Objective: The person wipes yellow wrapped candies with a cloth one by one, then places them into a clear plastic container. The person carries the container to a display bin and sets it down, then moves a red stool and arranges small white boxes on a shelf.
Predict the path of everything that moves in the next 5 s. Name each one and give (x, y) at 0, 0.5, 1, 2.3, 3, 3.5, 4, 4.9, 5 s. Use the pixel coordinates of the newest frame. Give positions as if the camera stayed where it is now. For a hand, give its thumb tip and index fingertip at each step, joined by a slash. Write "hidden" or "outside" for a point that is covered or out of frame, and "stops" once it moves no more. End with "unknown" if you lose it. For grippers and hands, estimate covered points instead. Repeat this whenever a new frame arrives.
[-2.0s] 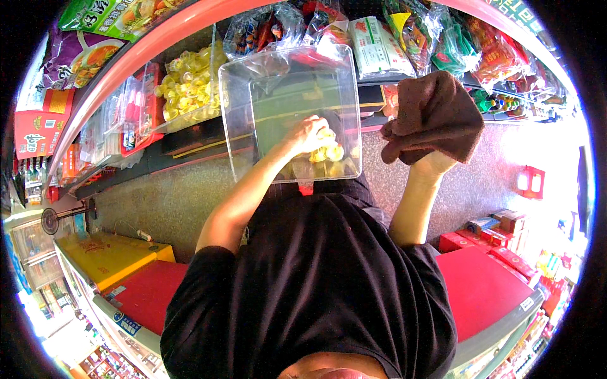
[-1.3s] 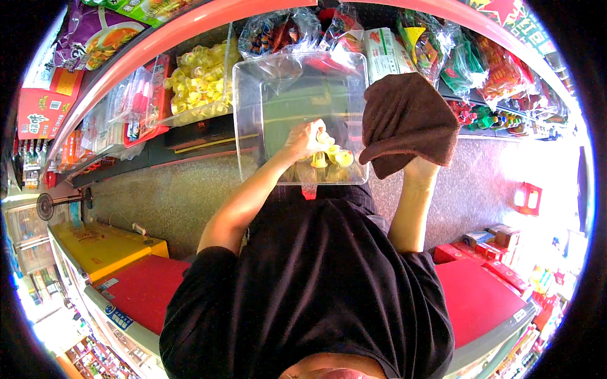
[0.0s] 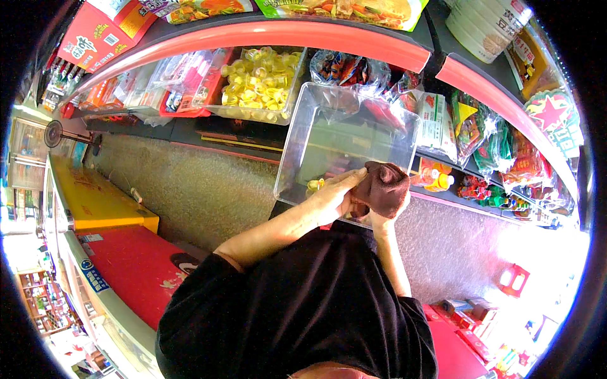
brown cloth: (382, 188) (389, 178) (378, 188) (370, 189) (391, 184) (403, 183) (436, 182) (374, 184) (377, 185)
yellow jelly cup candy: hidden (343, 164) hidden (350, 168) (247, 61) hidden hidden hidden hidden
left hand: (357, 170)/(373, 175) (350, 172)/(349, 143) (365, 195)/(363, 161) (338, 156)/(357, 167) (247, 61)/(262, 64) (341, 166)/(340, 155) (341, 191)/(348, 179) (357, 170)/(359, 184) (360, 171)/(364, 183)
right hand: (369, 177)/(383, 165) (370, 174)/(384, 153) (358, 182)/(366, 171) (356, 173)/(363, 165) (379, 173)/(391, 165) (396, 174)/(402, 167) (464, 190)/(443, 170) (361, 173)/(360, 159) (361, 175)/(369, 159)

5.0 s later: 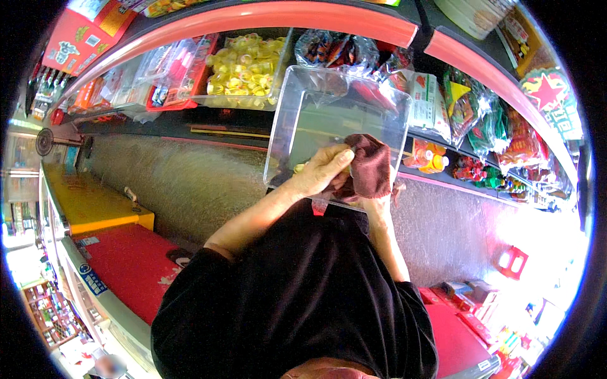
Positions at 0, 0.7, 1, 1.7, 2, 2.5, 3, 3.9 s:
brown cloth: (368, 167) (377, 163) (367, 166) (381, 173) (377, 175) (380, 165) (349, 166) (371, 168)
yellow jelly cup candy: hidden (336, 139) (340, 149) (359, 166) (361, 159) (354, 167) (354, 162) (353, 155)
left hand: (349, 152)/(355, 165) (340, 140)/(346, 135) (340, 156)/(333, 136) (360, 180)/(365, 147) (361, 171)/(358, 152) (366, 182)/(368, 146) (332, 140)/(347, 131) (349, 161)/(353, 142)
right hand: (351, 157)/(359, 140) (372, 159)/(380, 145) (349, 157)/(361, 140) (359, 166)/(371, 145) (358, 161)/(368, 145) (361, 162)/(365, 144) (360, 154)/(362, 138) (361, 159)/(365, 144)

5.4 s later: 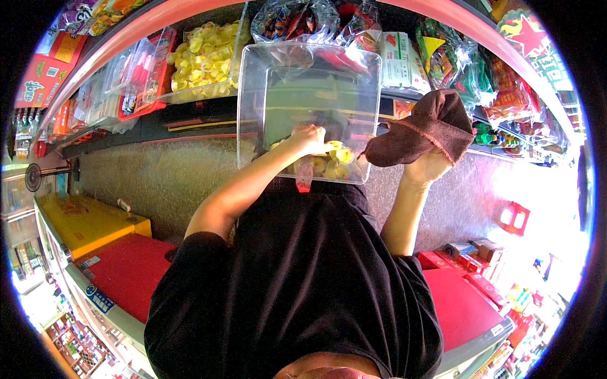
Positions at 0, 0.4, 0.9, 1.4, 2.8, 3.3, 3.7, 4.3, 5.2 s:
brown cloth: (427, 129) (415, 125) (333, 130) (324, 138) (352, 134) (346, 133) (323, 136) (346, 134) (373, 134)
yellow jelly cup candy: hidden (320, 146) hidden hidden (327, 133) (319, 130) (306, 127) (188, 27) hidden
left hand: (331, 149)/(320, 137) (326, 156)/(321, 140) (315, 121)/(332, 117) (310, 112)/(326, 118) (331, 150)/(330, 115) (332, 144)/(323, 114) (301, 115)/(316, 119) (209, 31)/(184, 28) (332, 159)/(334, 147)
right hand: (471, 137)/(455, 104) (434, 122)/(426, 94) (328, 128)/(335, 105) (318, 136)/(329, 117) (355, 123)/(349, 114) (342, 119)/(330, 111) (321, 133)/(326, 115) (356, 122)/(350, 114) (391, 117)/(378, 111)

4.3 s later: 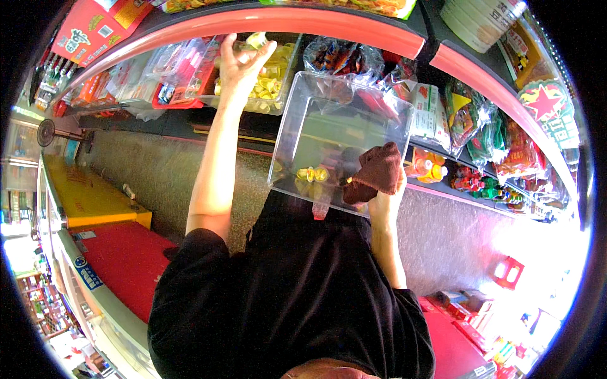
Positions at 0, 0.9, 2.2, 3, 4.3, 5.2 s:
brown cloth: (377, 172) (399, 176) (359, 173) (368, 176) (370, 171) (365, 177)
yellow jelly cup candy: hidden (351, 189) hidden (356, 165) (338, 157) (353, 164)
left hand: (277, 50)/(250, 38) (351, 194)/(355, 183) (348, 165)/(361, 169) (355, 176)/(360, 155) (350, 171)/(344, 137) (350, 174)/(352, 145)
right hand: (387, 164)/(383, 155) (416, 163)/(406, 157) (358, 172)/(362, 155) (367, 165)/(358, 158) (375, 164)/(371, 156) (373, 159)/(362, 146)

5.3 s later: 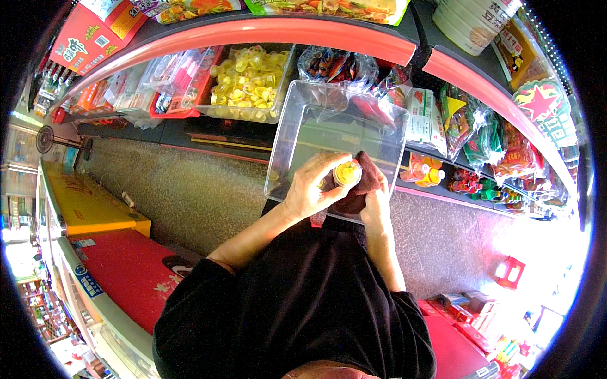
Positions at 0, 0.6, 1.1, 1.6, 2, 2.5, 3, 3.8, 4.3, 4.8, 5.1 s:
brown cloth: (361, 182) (366, 179) (366, 178) (367, 174) (365, 179) (356, 184) (341, 183) (351, 187) (364, 180) (355, 183) (353, 183)
yellow jelly cup candy: hidden (318, 182) (326, 170) (336, 154) (354, 178) (320, 144) (324, 153) (331, 167) (347, 188) hidden hidden
left hand: (345, 182)/(346, 155) (327, 158)/(321, 133) (320, 190)/(322, 176) (336, 167)/(334, 151) (354, 190)/(359, 161) (318, 141)/(330, 138) (331, 156)/(341, 159) (347, 171)/(341, 151) (352, 197)/(352, 176) (298, 108)/(289, 91) (321, 190)/(320, 170)
right hand: (369, 165)/(359, 154) (385, 163)/(370, 154) (388, 164)/(375, 154) (376, 163)/(364, 155) (371, 165)/(360, 157) (368, 174)/(356, 162) (343, 182)/(347, 169) (356, 171)/(342, 158) (363, 171)/(353, 165) (373, 163)/(356, 163) (370, 163)/(356, 161)

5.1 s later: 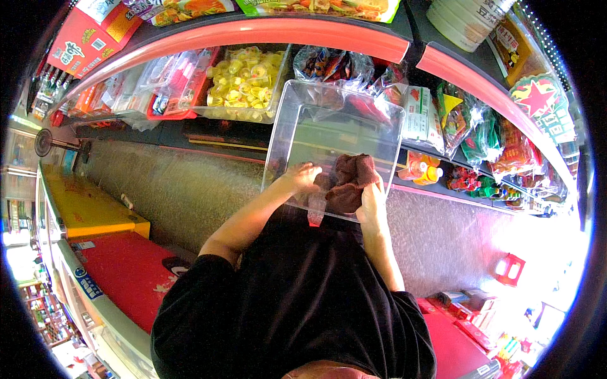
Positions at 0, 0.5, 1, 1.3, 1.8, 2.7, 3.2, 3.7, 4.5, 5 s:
brown cloth: (350, 182) (355, 180) (356, 179) (357, 179) (328, 179) (354, 178) (352, 176) (361, 179) (348, 193) (343, 179)
left hand: (318, 189)/(318, 169) (305, 189)/(305, 183) (307, 193)/(305, 187) (316, 184)/(314, 180) (325, 161)/(343, 159) (340, 170)/(347, 173) (340, 166)/(338, 172) (333, 166)/(334, 154) (349, 182)/(337, 167) (341, 186)/(346, 158)
right hand: (367, 162)/(353, 160) (372, 161)/(355, 157) (371, 162)/(358, 157) (371, 163)/(361, 157) (332, 181)/(341, 159) (361, 171)/(364, 164) (352, 176)/(356, 161) (372, 168)/(362, 163) (356, 171)/(346, 161) (337, 184)/(346, 162)

